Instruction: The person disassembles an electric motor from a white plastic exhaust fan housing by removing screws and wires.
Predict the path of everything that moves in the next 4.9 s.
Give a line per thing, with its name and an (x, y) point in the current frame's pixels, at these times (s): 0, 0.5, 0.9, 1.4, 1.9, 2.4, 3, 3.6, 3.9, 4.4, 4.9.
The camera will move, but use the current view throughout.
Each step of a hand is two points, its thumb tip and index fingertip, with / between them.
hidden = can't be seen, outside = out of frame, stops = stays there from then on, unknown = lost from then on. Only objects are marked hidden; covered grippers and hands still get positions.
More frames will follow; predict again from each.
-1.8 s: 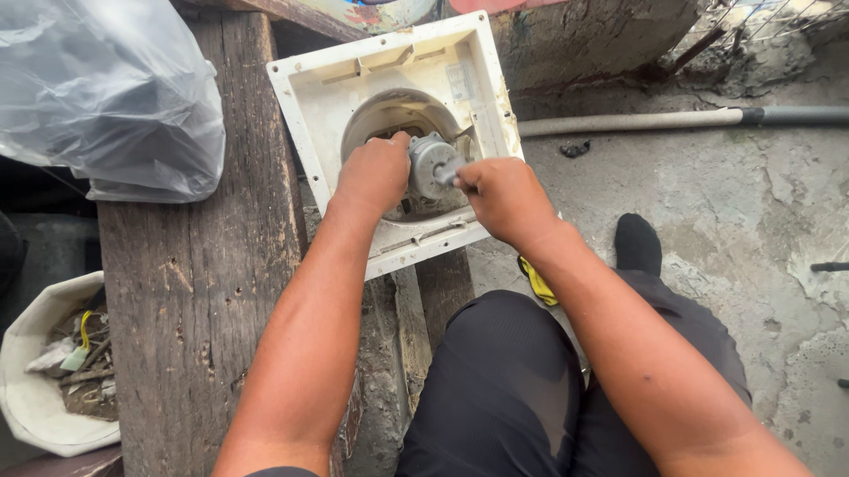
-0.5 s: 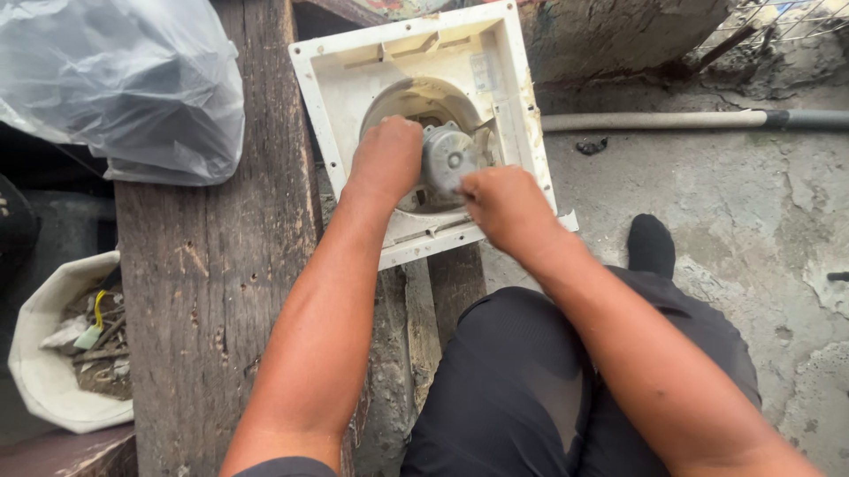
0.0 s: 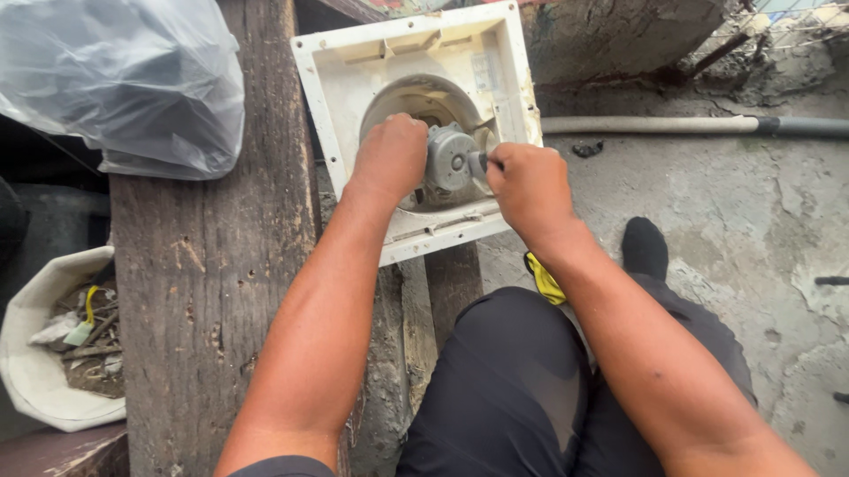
silver electric motor: (448, 159) (452, 159) (454, 156) (454, 161) (452, 159) (453, 154) (454, 153) (442, 147) (443, 131) (448, 143) (445, 142)
small brush with dark handle: (482, 164) (474, 173) (481, 156) (474, 169) (472, 160) (475, 144) (462, 193) (437, 174) (440, 135) (440, 171) (433, 177)
left hand: (411, 145)/(417, 144) (413, 143)/(420, 143) (415, 144)/(420, 145) (415, 143)/(421, 144) (416, 144)/(421, 145) (418, 144)/(423, 145) (412, 142)/(418, 145) (416, 131)/(424, 132) (423, 132)/(424, 124) (421, 133)/(427, 125) (419, 139)/(426, 133)
right hand: (483, 166)/(485, 162) (477, 174)/(475, 168) (481, 170)/(485, 170) (473, 168)/(475, 159) (466, 158)/(466, 149) (480, 147)/(479, 138) (450, 190)/(454, 185) (425, 186)/(430, 173) (432, 133)/(443, 122) (438, 188)/(437, 176) (434, 182)/(437, 170)

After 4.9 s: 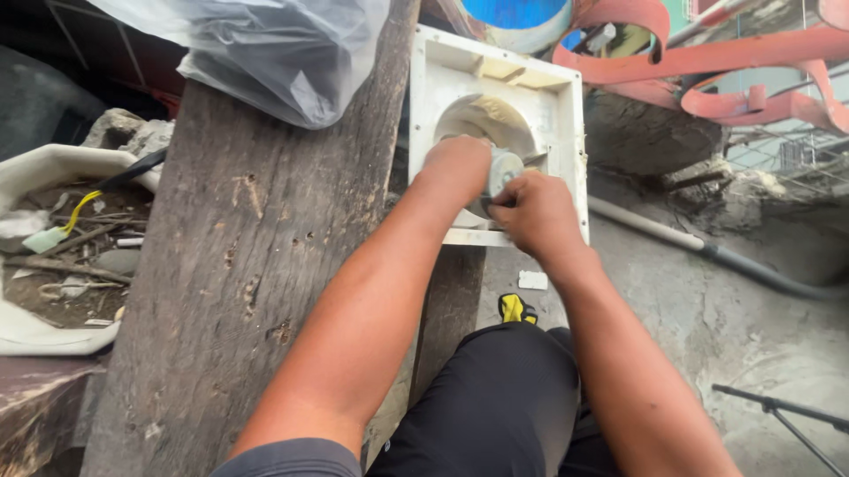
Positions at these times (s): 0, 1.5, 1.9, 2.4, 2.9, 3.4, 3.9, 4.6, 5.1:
silver electric motor: (501, 172) (521, 186) (516, 183) (500, 187) (492, 184) (506, 201) (526, 169) (532, 191) (537, 190)
small brush with dark handle: (496, 201) (542, 198) (560, 175) (542, 187) (540, 174) (556, 189) (571, 179) (562, 179) (555, 179)
white plastic fan housing: (496, 139) (507, 139) (499, 141) (488, 130) (483, 121) (496, 140) (535, 135) (545, 138) (547, 138)
left hand: (481, 161)/(486, 158) (502, 196)/(514, 165) (509, 198)/(509, 164) (481, 218)/(509, 161) (480, 212)/(483, 160) (486, 224)/(506, 177) (499, 185)/(529, 152) (513, 176)/(538, 176) (513, 178)/(537, 180)
right hand: (495, 206)/(501, 197) (549, 195)/(551, 189) (552, 185)/(556, 180) (537, 202)/(542, 180) (536, 178)/(544, 173) (554, 188)/(559, 184) (570, 180)/(571, 180) (573, 170)/(574, 169) (572, 170)/(570, 170)

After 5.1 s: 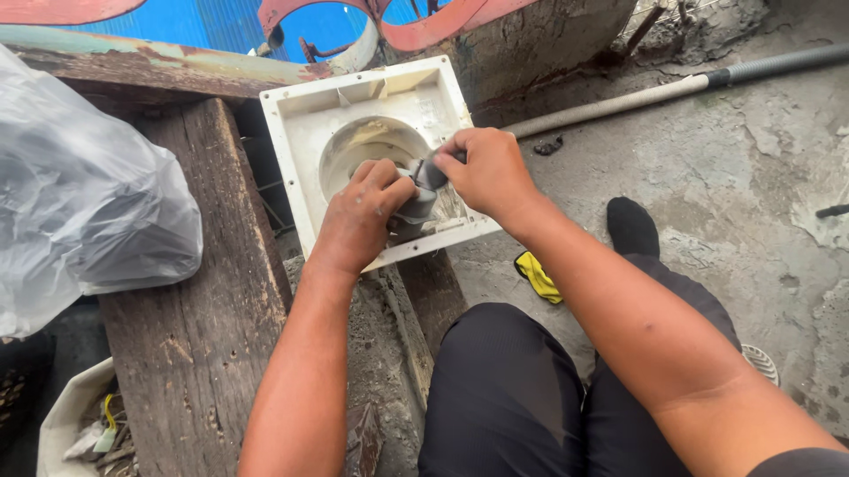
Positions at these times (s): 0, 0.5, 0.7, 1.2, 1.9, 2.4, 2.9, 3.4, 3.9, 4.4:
silver electric motor: (415, 199) (407, 198) (410, 199) (413, 210) (418, 209) (417, 212) (415, 196) (416, 200) (412, 191) (400, 180)
small brush with dark handle: (435, 171) (435, 166) (436, 168) (430, 182) (430, 188) (428, 191) (435, 165) (445, 159) (457, 155) (452, 162)
white plastic fan housing: (373, 162) (367, 167) (369, 168) (375, 176) (370, 179) (370, 179) (385, 156) (386, 161) (405, 158) (387, 153)
left hand: (389, 202)/(405, 193) (386, 203)/(400, 190) (384, 210)/(405, 184) (388, 224)/(392, 182) (429, 255)/(395, 198) (424, 246)/(395, 196) (406, 224)/(409, 157) (415, 233)/(416, 165) (413, 228)/(405, 161) (418, 215)/(385, 154)
right hand: (441, 154)/(445, 151) (439, 167)/(436, 158) (430, 182)/(432, 156) (420, 192)/(415, 168) (423, 196)/(411, 178) (430, 201)/(429, 184) (429, 153)/(441, 156) (434, 150)/(454, 152) (448, 145)/(456, 163) (443, 154)/(459, 163)

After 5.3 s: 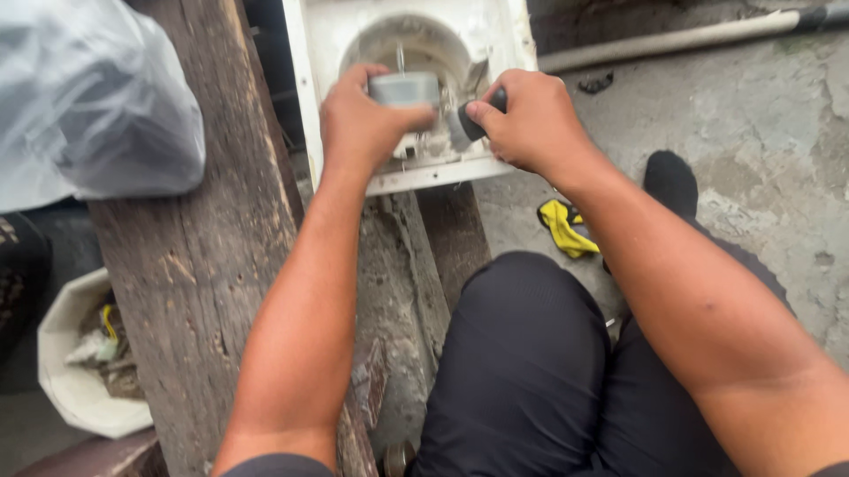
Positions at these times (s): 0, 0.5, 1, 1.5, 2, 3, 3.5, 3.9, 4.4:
silver electric motor: (405, 98) (407, 91) (404, 96) (405, 96) (431, 122) (439, 119) (441, 120) (445, 127) (440, 115)
small brush with dark handle: (478, 115) (480, 71) (468, 114) (477, 80) (479, 110) (463, 106) (478, 62) (477, 93) (495, 81)
left hand: (429, 122)/(387, 78) (432, 107)/(388, 78) (426, 99)/(390, 81) (422, 106)/(393, 91) (442, 161)/(434, 98) (436, 167)/(421, 45) (427, 163)/(434, 49) (428, 173)/(437, 55) (440, 162)/(421, 46)
right hand: (471, 96)/(486, 97) (477, 61)/(490, 78) (462, 100)/(474, 106) (483, 72)/(484, 87) (483, 80)/(493, 97) (471, 94)/(474, 88) (485, 52)/(498, 52) (480, 76)/(494, 77) (495, 76)/(498, 94)

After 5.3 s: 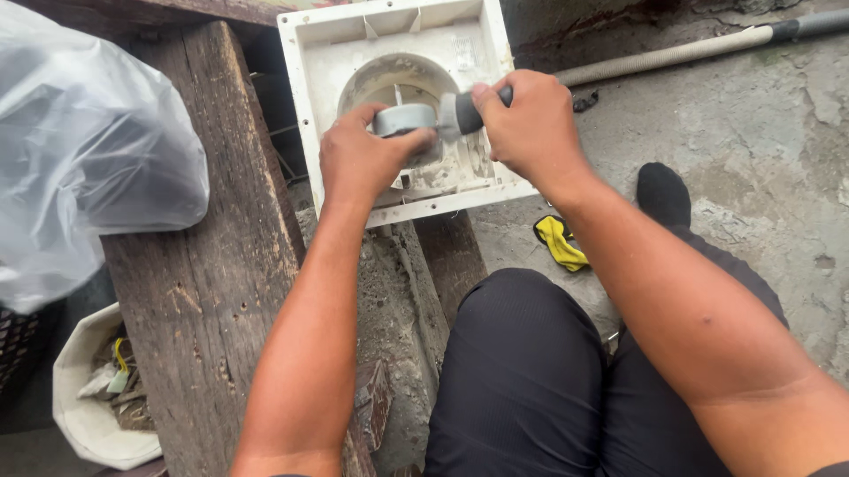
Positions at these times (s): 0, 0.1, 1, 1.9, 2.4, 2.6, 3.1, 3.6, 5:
silver electric motor: (406, 130) (403, 133) (398, 132) (409, 138) (415, 137) (429, 148) (434, 164) (432, 158) (445, 163)
small brush with dark handle: (470, 110) (453, 126) (431, 128) (432, 96) (427, 84) (435, 92) (418, 113) (442, 138) (460, 110)
white plastic fan housing: (402, 109) (398, 111) (396, 112) (394, 111) (403, 112) (403, 115) (395, 125) (394, 120) (388, 130)
left hand: (428, 144)/(390, 118) (424, 137)/(389, 119) (411, 104)/(385, 144) (421, 109)/(393, 144) (418, 114)/(402, 154) (451, 178)/(401, 160) (427, 190)/(406, 124) (419, 196)/(408, 141) (419, 170)/(416, 143)
right hand: (469, 100)/(479, 120) (462, 109)/(471, 126) (443, 143)/(438, 129) (447, 108)/(439, 72) (433, 118)/(432, 77) (445, 124)/(441, 83) (433, 149)/(421, 105) (448, 149)/(444, 127) (443, 103)/(468, 100)

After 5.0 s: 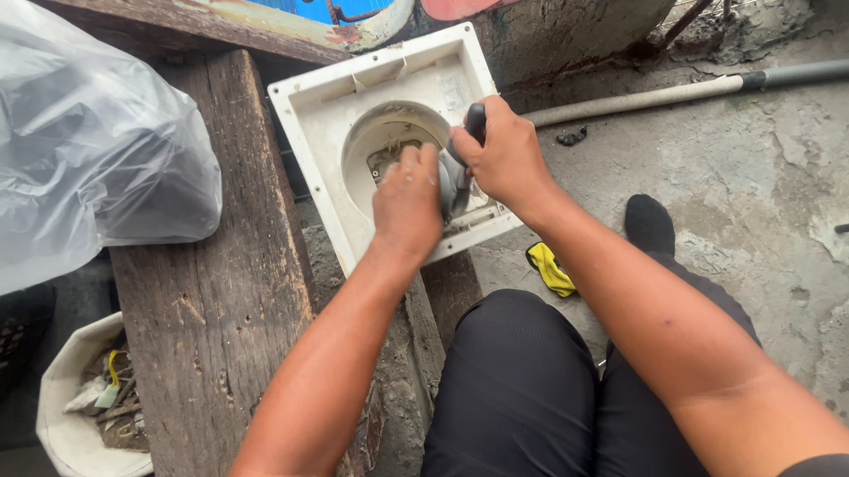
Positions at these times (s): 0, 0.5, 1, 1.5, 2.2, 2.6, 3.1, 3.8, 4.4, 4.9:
silver electric motor: (451, 186) (447, 180) (408, 153) (411, 158) (404, 151) (407, 153) (440, 171) (412, 155) (412, 161) (408, 161)
small brush with dark handle: (467, 136) (459, 132) (461, 160) (437, 144) (456, 159) (454, 155) (453, 118) (467, 145) (452, 146) (449, 154)
white plastic fan housing: (398, 152) (404, 149) (403, 140) (409, 138) (402, 140) (400, 140) (407, 144) (411, 135) stops
left hand: (425, 191)/(425, 166) (422, 190)/(424, 158) (428, 192)/(377, 148) (440, 189)/(389, 150) (429, 183)/(411, 166) (428, 189)/(382, 144) (425, 202)/(425, 146) (427, 200)/(390, 142) (415, 208)/(392, 143) (411, 204)/(388, 140)
right hand: (452, 130)/(475, 128) (451, 121)/(469, 113) (448, 165)/(464, 149) (441, 144)/(459, 134) (456, 160)/(474, 149) (449, 156)/(468, 146) (444, 116)/(464, 97) (473, 118)/(471, 119) (457, 119)/(457, 114) (456, 129)/(452, 127)

